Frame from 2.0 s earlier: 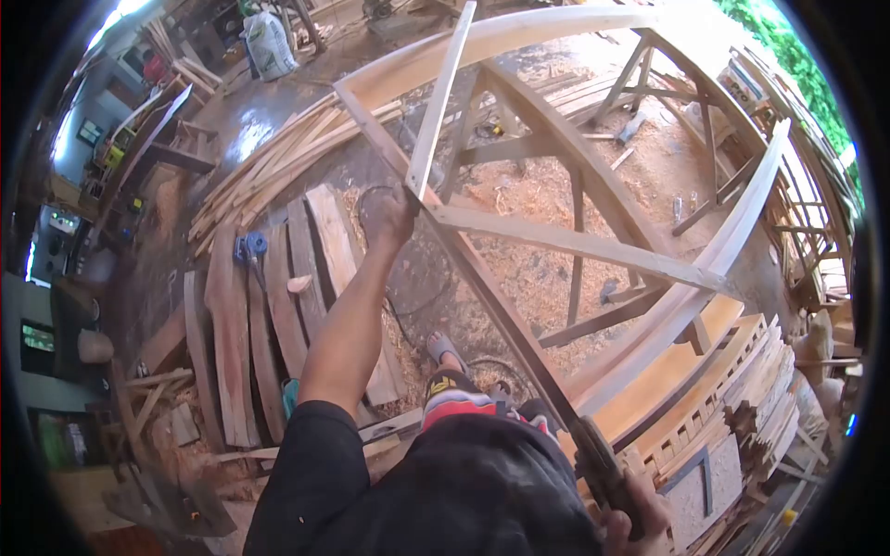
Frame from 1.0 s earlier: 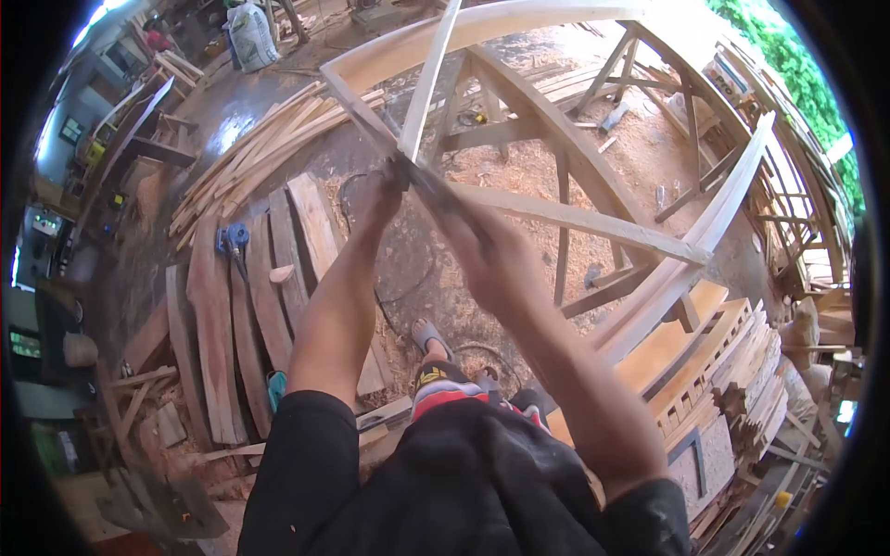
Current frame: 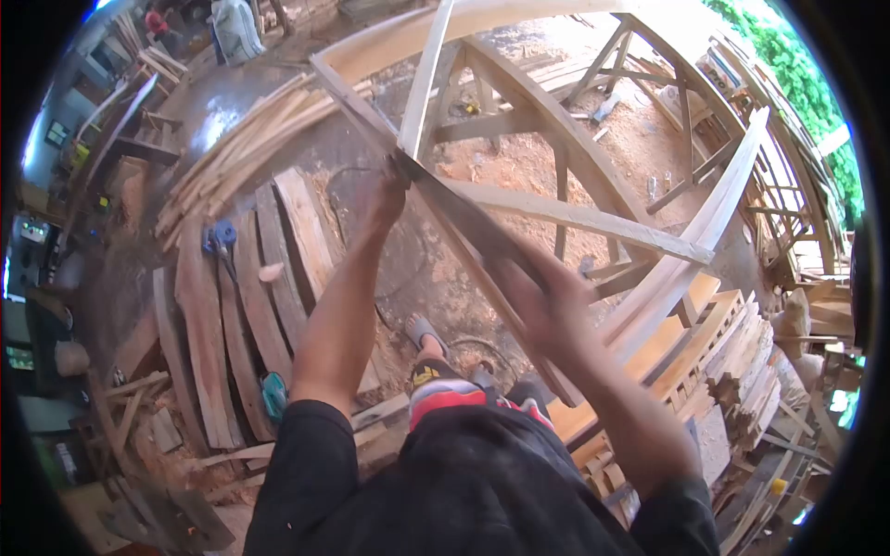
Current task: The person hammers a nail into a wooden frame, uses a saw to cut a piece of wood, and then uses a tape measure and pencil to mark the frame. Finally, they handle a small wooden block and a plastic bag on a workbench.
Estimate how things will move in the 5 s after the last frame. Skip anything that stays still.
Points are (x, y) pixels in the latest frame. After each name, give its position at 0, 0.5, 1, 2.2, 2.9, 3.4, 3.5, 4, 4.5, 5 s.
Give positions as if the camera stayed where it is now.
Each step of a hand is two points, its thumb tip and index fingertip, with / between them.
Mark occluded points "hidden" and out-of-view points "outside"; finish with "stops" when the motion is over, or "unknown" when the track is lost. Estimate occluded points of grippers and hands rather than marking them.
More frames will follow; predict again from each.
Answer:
hand saw: (480, 229) (533, 302) (437, 181) outside outside outside outside outside stops
left hand: (391, 165)/(390, 178) (389, 161)/(392, 183) (364, 221)/(368, 230) (283, 177)/(279, 186) outside outside outside outside outside outside
right hand: (512, 272)/(503, 239) (621, 424)/(621, 380) (564, 255)/(566, 226) outside outside outside outside outside outside outside

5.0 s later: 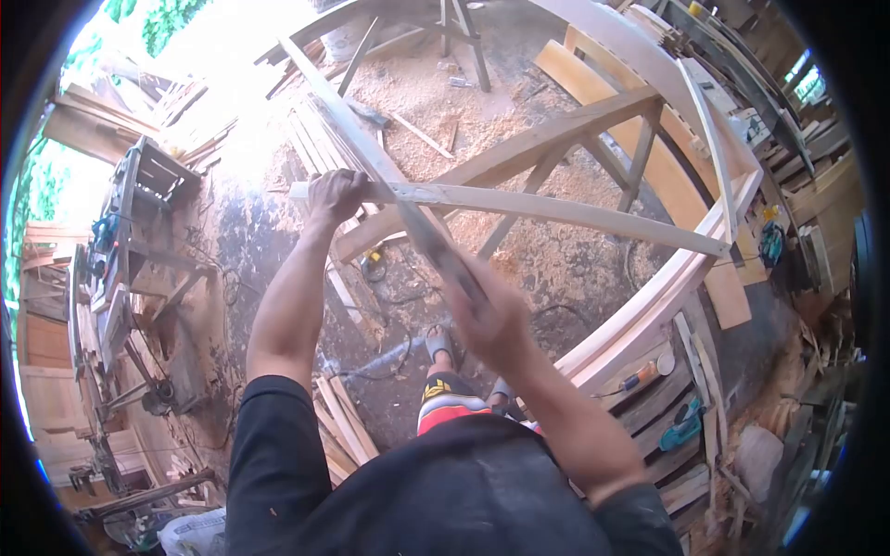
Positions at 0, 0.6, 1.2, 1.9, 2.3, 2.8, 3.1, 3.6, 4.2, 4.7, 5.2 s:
hand saw: (403, 208) (372, 169) (390, 190) (474, 318) (356, 168) (362, 162) (495, 342) (454, 309) (474, 327) (415, 249) (357, 194)
right hand: (458, 287)/(456, 254) (428, 254)/(439, 211) (424, 260)/(423, 233) (542, 435)/(544, 395) (414, 248)/(412, 223) (407, 224)/(409, 202) (576, 475)/(582, 437) (530, 425)/(538, 381) (548, 460)/(554, 416) (476, 341)/(479, 300) (426, 268)/(432, 240)

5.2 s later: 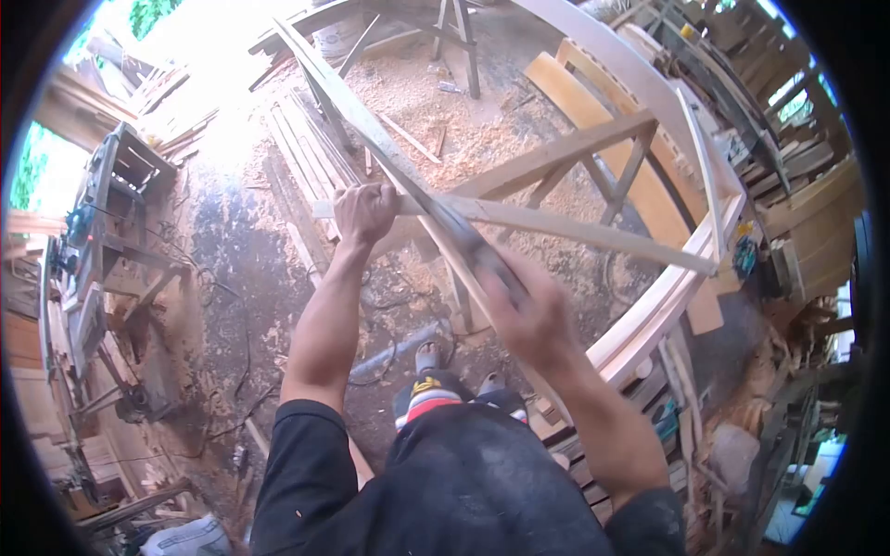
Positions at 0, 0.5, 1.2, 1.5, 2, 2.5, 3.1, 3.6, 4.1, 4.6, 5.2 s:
hand saw: (431, 208) (543, 236) (736, 398) (724, 427) (755, 382) (781, 286) (757, 178) (738, 188) hidden hidden hidden
short pale wood offcut: (357, 207) (337, 212) (739, 336) hidden hidden hidden hidden hidden hidden hidden hidden
left hand: (388, 187)/(391, 201) (334, 200)/(341, 201) (739, 360)/(737, 335) (674, 370)/(677, 357) (759, 316)/(757, 315) (723, 167)/(724, 140) (695, 141)/(689, 135) (697, 136)/(692, 130) (708, 135)/(703, 126) (731, 220)/(721, 213) (733, 241)/(726, 233)
right hand: (508, 290)/(507, 262) (624, 350)/(623, 323) (720, 426)/(718, 425) (705, 450)/(703, 450) (744, 392)/(743, 394) (774, 293)/(772, 295) (747, 190)/(748, 195) (727, 190)/(728, 194) (723, 168)/(723, 166) (725, 170)/(722, 165) (731, 226)/(720, 206)

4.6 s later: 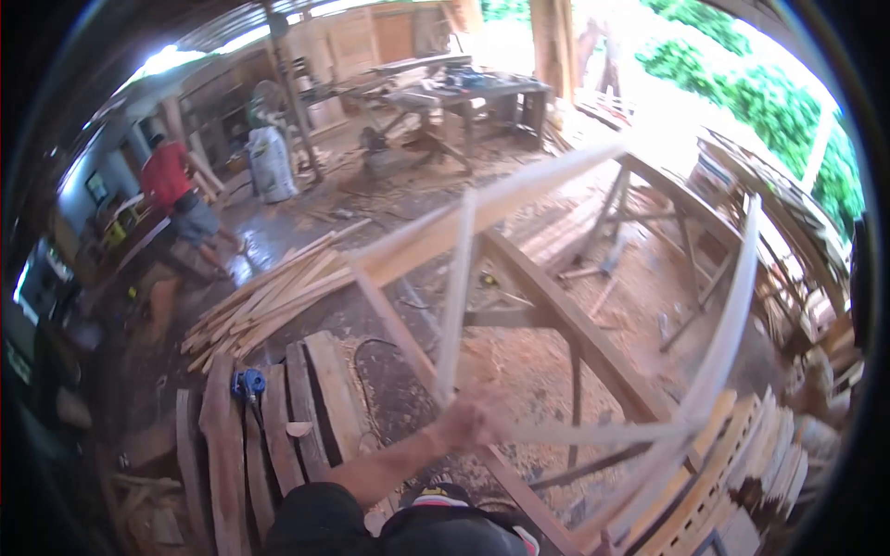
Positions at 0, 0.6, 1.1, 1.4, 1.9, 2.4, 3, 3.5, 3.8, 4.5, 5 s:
braced wooden frame: (556, 334) (556, 334) (556, 334) (556, 334) (556, 334) (542, 326) (527, 303) (528, 290) (526, 280) (524, 259) (502, 257)
wooden sawhorse: (570, 320) (570, 320) (570, 320) (570, 320) (563, 334) (558, 330) (547, 337) (551, 337) (546, 330) (560, 328) (563, 323)
left hand: (508, 436)/(511, 404) (476, 432)/(486, 416) (321, 262)/(324, 266) (384, 215)/(385, 220) (459, 210)/(467, 206) (454, 209)/(464, 204) (452, 205)/(466, 202) (460, 207)/(477, 204) (452, 205)/(470, 203) (456, 204)/(473, 205) (452, 211)/(470, 210)
right hand: (623, 539)/(629, 525) (477, 359)/(498, 335) (431, 296)/(450, 275) (439, 287)/(459, 273) (359, 296)/(361, 319) (365, 262)/(365, 279) (365, 249)/(367, 263) (369, 249)/(372, 261) (368, 241)/(369, 252) (366, 238)/(368, 247) (361, 251)/(360, 264)

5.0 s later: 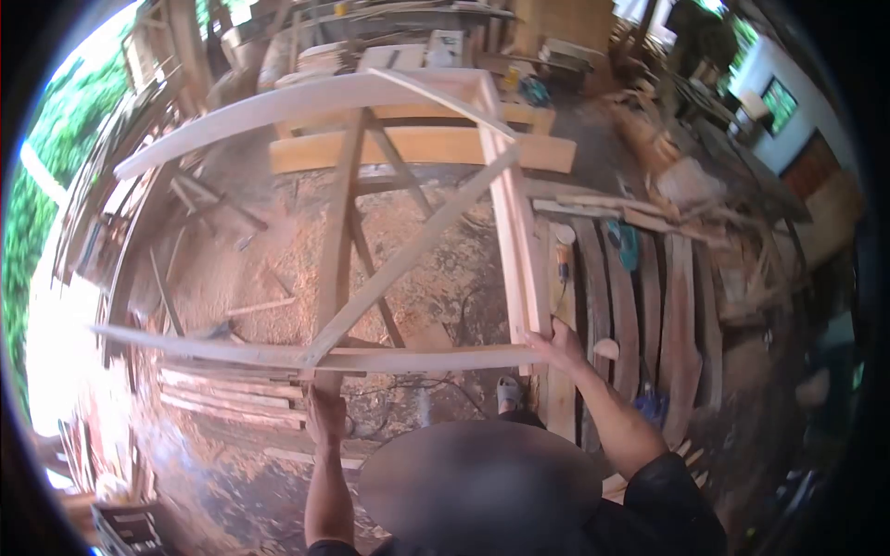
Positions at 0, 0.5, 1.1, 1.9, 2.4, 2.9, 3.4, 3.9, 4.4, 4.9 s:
braced wooden frame: (362, 236) (531, 86) stops
wooden sawhorse: (338, 236) (357, 190) (357, 190) (357, 190) (357, 190) (357, 190) (357, 190) (357, 190) hidden hidden
yellow and black tape measure: hidden hidden hidden hidden hidden hidden hidden (644, 271) (684, 462) hidden
left hand: (340, 399)/(316, 384) (395, 333)/(375, 309) (424, 257)/(406, 260) (674, 276)/(672, 279) (573, 272)/(564, 278) (662, 262)/(656, 280) (660, 303)/(660, 319) (664, 318)/(650, 321) (678, 475)/(669, 474) (584, 545)/(586, 537)
right hand: (531, 336)/(536, 329) (574, 443)/(577, 445) (614, 438)/(616, 435) (683, 311)/(681, 314) (684, 227)/(684, 231) (687, 130)/(692, 121) (652, 150)/(649, 133) (657, 279)/(632, 269) (589, 409)/(570, 415) outside

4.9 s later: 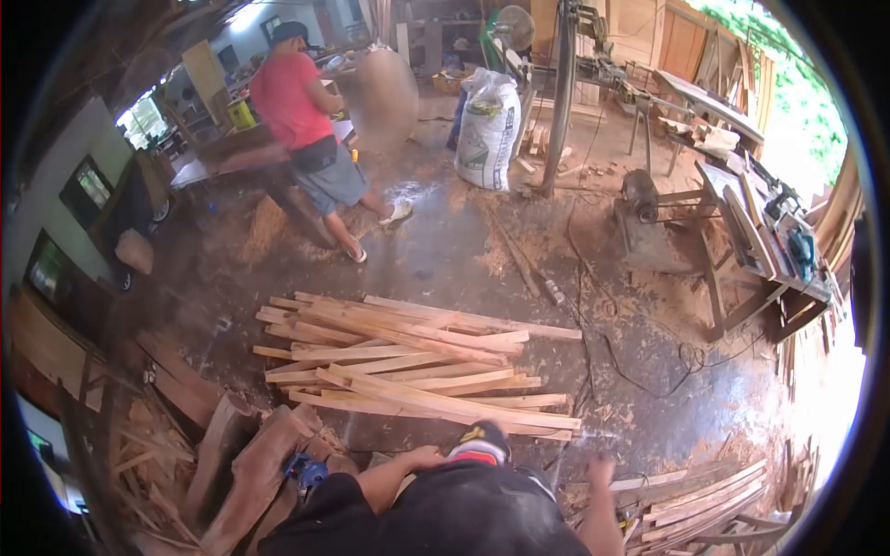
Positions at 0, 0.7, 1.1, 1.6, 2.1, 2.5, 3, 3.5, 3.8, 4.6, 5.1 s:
yellow and black tape measure: hidden hidden (526, 235) (479, 218) (439, 204) (412, 196) hidden hidden hidden hidden (441, 111)
yellow pencil: hidden hidden hidden hidden hidden hidden hidden (296, 40) (296, 40) (368, 57) (420, 87)
left hand: (446, 460)/(437, 458) (557, 312)/(546, 314) (535, 235)/(527, 236) (490, 244)/(481, 260) (458, 196)/(446, 211) (419, 186)/(414, 200) (432, 167)/(432, 181) (441, 152)/(444, 168) (464, 161)/(469, 176) (481, 157)/(486, 166) (433, 111)/(432, 117)
right hand: (589, 455)/(589, 458) (658, 311)/(656, 314) (633, 271)/(634, 278) (559, 202)/(564, 206) (465, 129)/(465, 133) (422, 103)/(423, 106) (367, 79)/(365, 82) (369, 87)/(367, 89) (360, 55)/(358, 56) (372, 53)/(366, 55) (422, 98)/(420, 100)

